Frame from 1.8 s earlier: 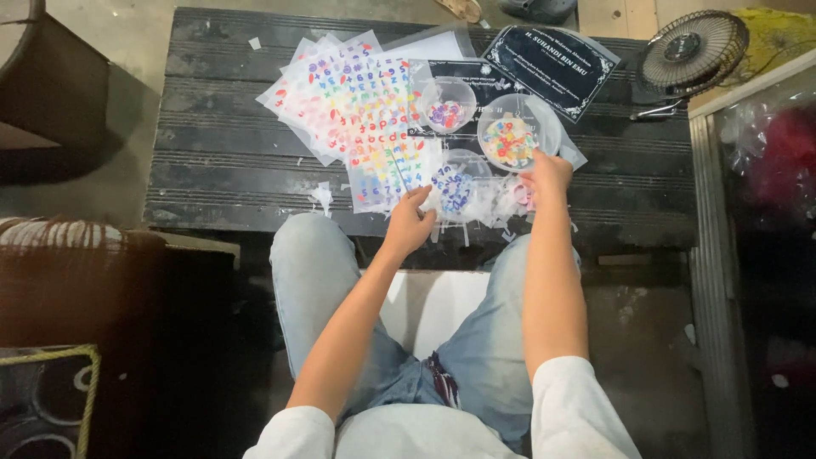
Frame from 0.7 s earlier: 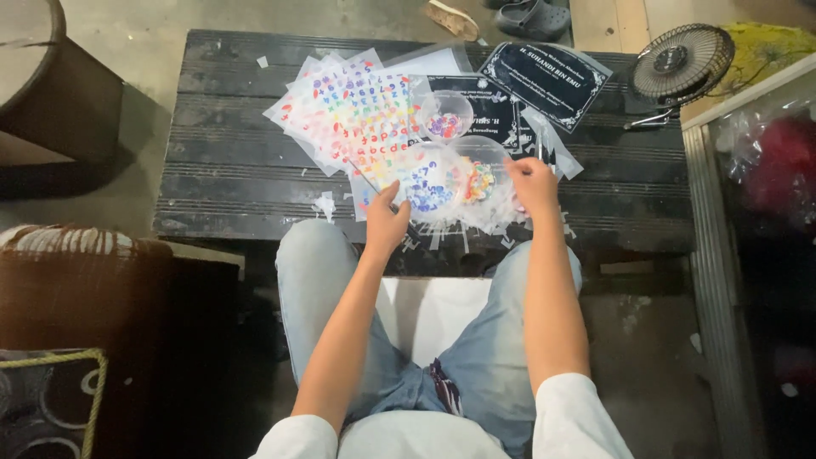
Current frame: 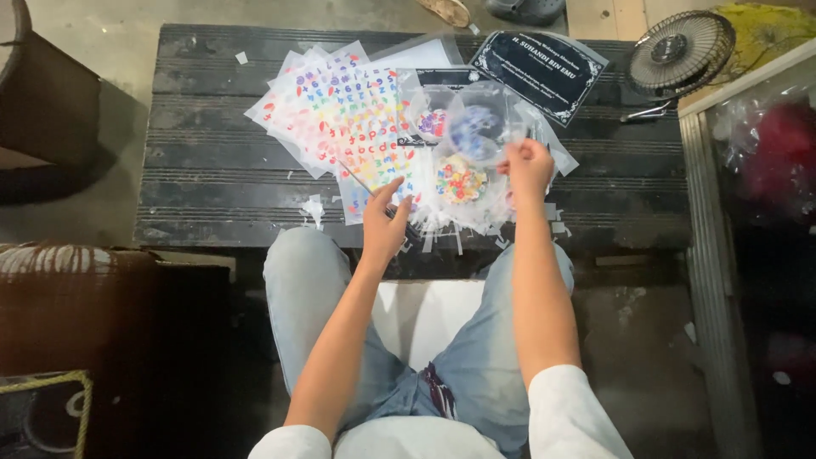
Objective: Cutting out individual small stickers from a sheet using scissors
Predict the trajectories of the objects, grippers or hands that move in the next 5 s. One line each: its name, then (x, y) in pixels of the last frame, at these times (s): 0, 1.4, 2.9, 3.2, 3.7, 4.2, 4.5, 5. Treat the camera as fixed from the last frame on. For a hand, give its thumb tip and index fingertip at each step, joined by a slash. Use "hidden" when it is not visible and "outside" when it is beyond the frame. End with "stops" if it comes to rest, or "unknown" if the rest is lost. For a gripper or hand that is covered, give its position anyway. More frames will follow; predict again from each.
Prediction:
clear tub of blue stickers: (482, 126) (520, 122) stops
black-handled scissors: (367, 189) (390, 202) (478, 221) (483, 221) (472, 173) (489, 175) (483, 191) (461, 192)
partly cut alphabet sticker sheet: hidden hidden hidden hidden (378, 172) (383, 177) (386, 180) (391, 184)
left hand: (410, 198)/(403, 176) (431, 217)/(423, 200) (400, 206)/(386, 176) (407, 211)/(398, 191) (406, 208)/(387, 177) (398, 200)/(393, 191) (379, 180)/(379, 174) (410, 183)/(406, 183)
right hand: (509, 148)/(517, 142) (436, 240)/(437, 231) (466, 228)/(474, 209) (471, 231)/(480, 210) (457, 204)/(463, 172) (474, 184)/(482, 167) (470, 200)/(478, 182) (458, 196)/(449, 189)

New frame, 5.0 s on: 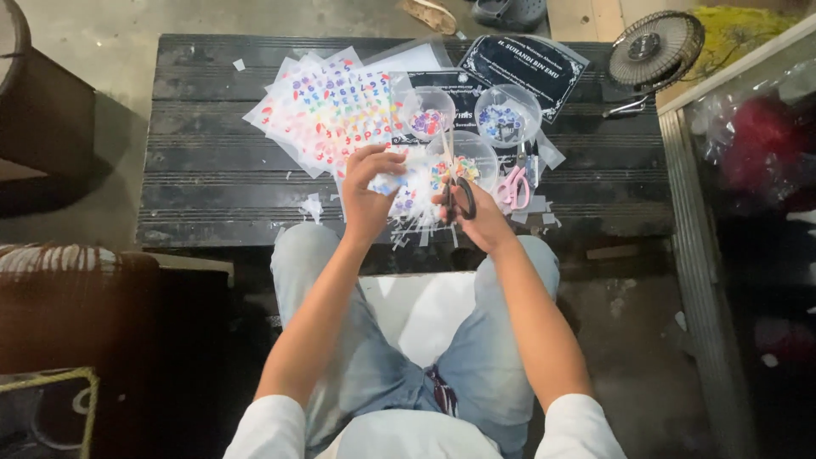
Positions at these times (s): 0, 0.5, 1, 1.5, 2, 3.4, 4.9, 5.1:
black-handled scissors: (455, 182) (477, 169) (481, 165) (470, 167) (481, 165) (443, 197) (480, 165) (487, 164)
partly cut alphabet sticker sheet: (389, 175) (432, 180) (444, 167) (432, 173) (445, 167) (411, 197) (427, 162) (434, 167)
left hand: (407, 174)/(404, 173) (418, 186)/(421, 166) (437, 189)/(432, 177) (404, 179)/(406, 173) (417, 191)/(403, 168) (402, 179)/(412, 167) (395, 175)/(389, 171) (403, 182)/(400, 170)
right hand: (453, 186)/(444, 181) (450, 185)/(462, 166) (456, 187)/(468, 166) (448, 185)/(461, 164) (456, 182)/(470, 160) (428, 215)/(433, 186) (450, 184)/(462, 162) (454, 185)/(470, 162)

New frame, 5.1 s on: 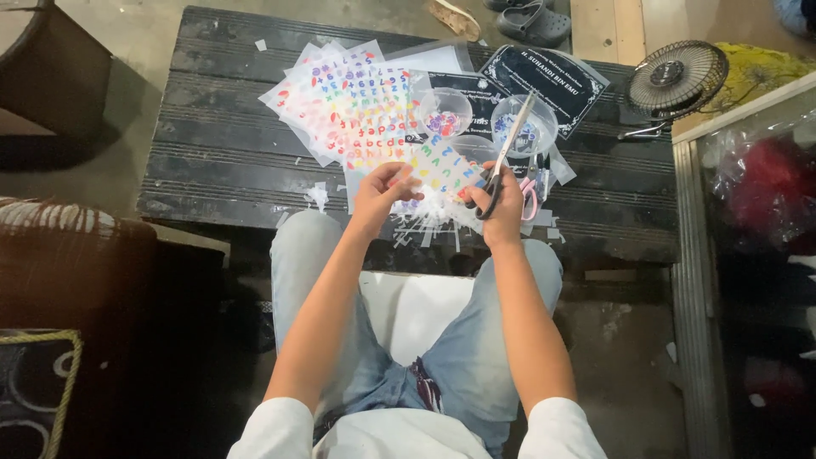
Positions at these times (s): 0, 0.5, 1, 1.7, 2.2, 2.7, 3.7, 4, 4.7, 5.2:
black-handled scissors: (498, 171) (486, 173) (478, 179) (431, 206) (441, 200) (424, 210) stops
partly cut alphabet sticker sheet: (445, 168) (435, 186) (384, 147) (378, 147) (379, 147) (372, 148) (388, 151) stops
left hand: (412, 179)/(411, 167) (414, 191)/(414, 184) (385, 164)/(375, 157) (392, 169)/(378, 164) (387, 166)/(378, 162) (392, 169)/(392, 166) (404, 168)/(394, 165) (403, 168)/(392, 165) (397, 168)/(388, 166) (397, 166)/(386, 163)
right hand: (463, 188)/(482, 168) (460, 192)/(473, 170) (450, 200)/(467, 172) (417, 220)/(419, 205) (423, 212)/(426, 198) (410, 225)/(413, 208) (420, 217)/(420, 204) stops

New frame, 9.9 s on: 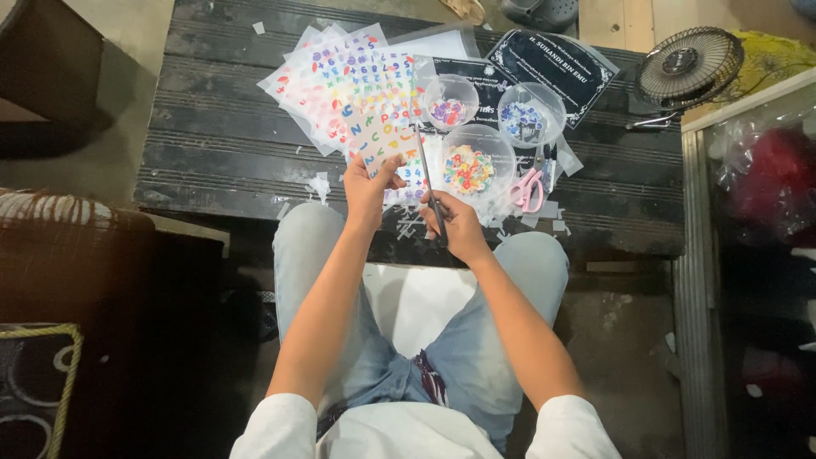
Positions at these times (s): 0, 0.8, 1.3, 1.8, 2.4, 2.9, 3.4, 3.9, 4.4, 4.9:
black-handled scissors: (431, 198) (484, 182) (487, 181) (485, 186) (487, 182) (478, 181) (465, 187) (465, 186) (459, 191) (465, 187)
partly cut alphabet sticker sheet: (381, 136) (401, 170) (391, 163) stops
small red letter sticker: hidden hidden hidden hidden (426, 151) (405, 166) (400, 163) (428, 187) (440, 203) (442, 195)
left hand: (397, 155)/(386, 156) (400, 180)/(377, 168) (385, 187)/(358, 159) (422, 188)/(423, 180) (431, 155)/(427, 159) (410, 169)/(409, 175) (407, 167)/(405, 175) (435, 196)/(427, 191) (440, 211)/(441, 207) (444, 199)/(443, 198)
right hand: (418, 209)/(418, 202) (468, 185)/(470, 187) (469, 186)/(472, 186) (469, 184)/(470, 187) (469, 184)/(473, 182) (458, 190)/(466, 176) (447, 198)/(462, 173) (439, 207)/(461, 170) (443, 205)/(451, 178) (444, 201)/(458, 179)

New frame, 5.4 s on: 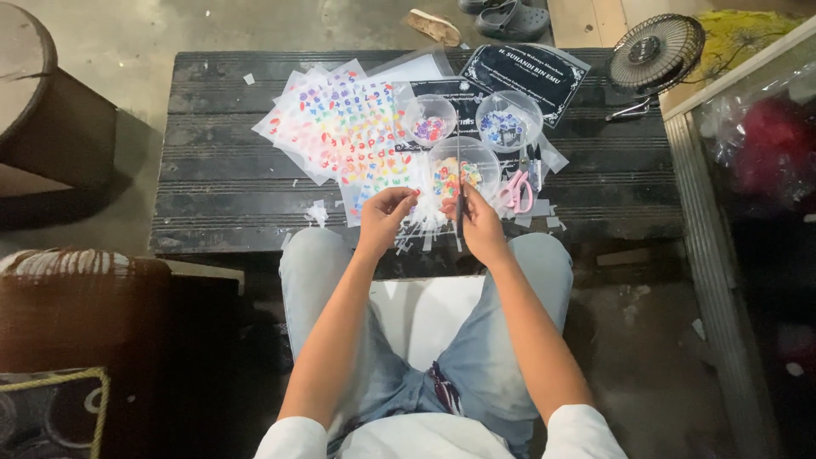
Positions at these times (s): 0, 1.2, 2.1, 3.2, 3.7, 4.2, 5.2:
black-handled scissors: (460, 198) (445, 214) (421, 233) (429, 226) (431, 228) (447, 229) (425, 238)
small red letter sticker: (417, 193) (408, 187) (385, 176) (410, 190) stops
left hand: (414, 199)/(415, 195) (406, 191)/(408, 188) (385, 181)/(385, 178) (411, 196)/(409, 196) (409, 194)/(410, 197) (416, 198)/(414, 199) (408, 196)/(406, 200)
right hand: (448, 208)/(459, 180) (438, 236)/(440, 210) (414, 258)/(416, 228) (424, 244)/(420, 223) (427, 246)/(423, 227) (437, 244)/(437, 225) (418, 252)/(417, 238)

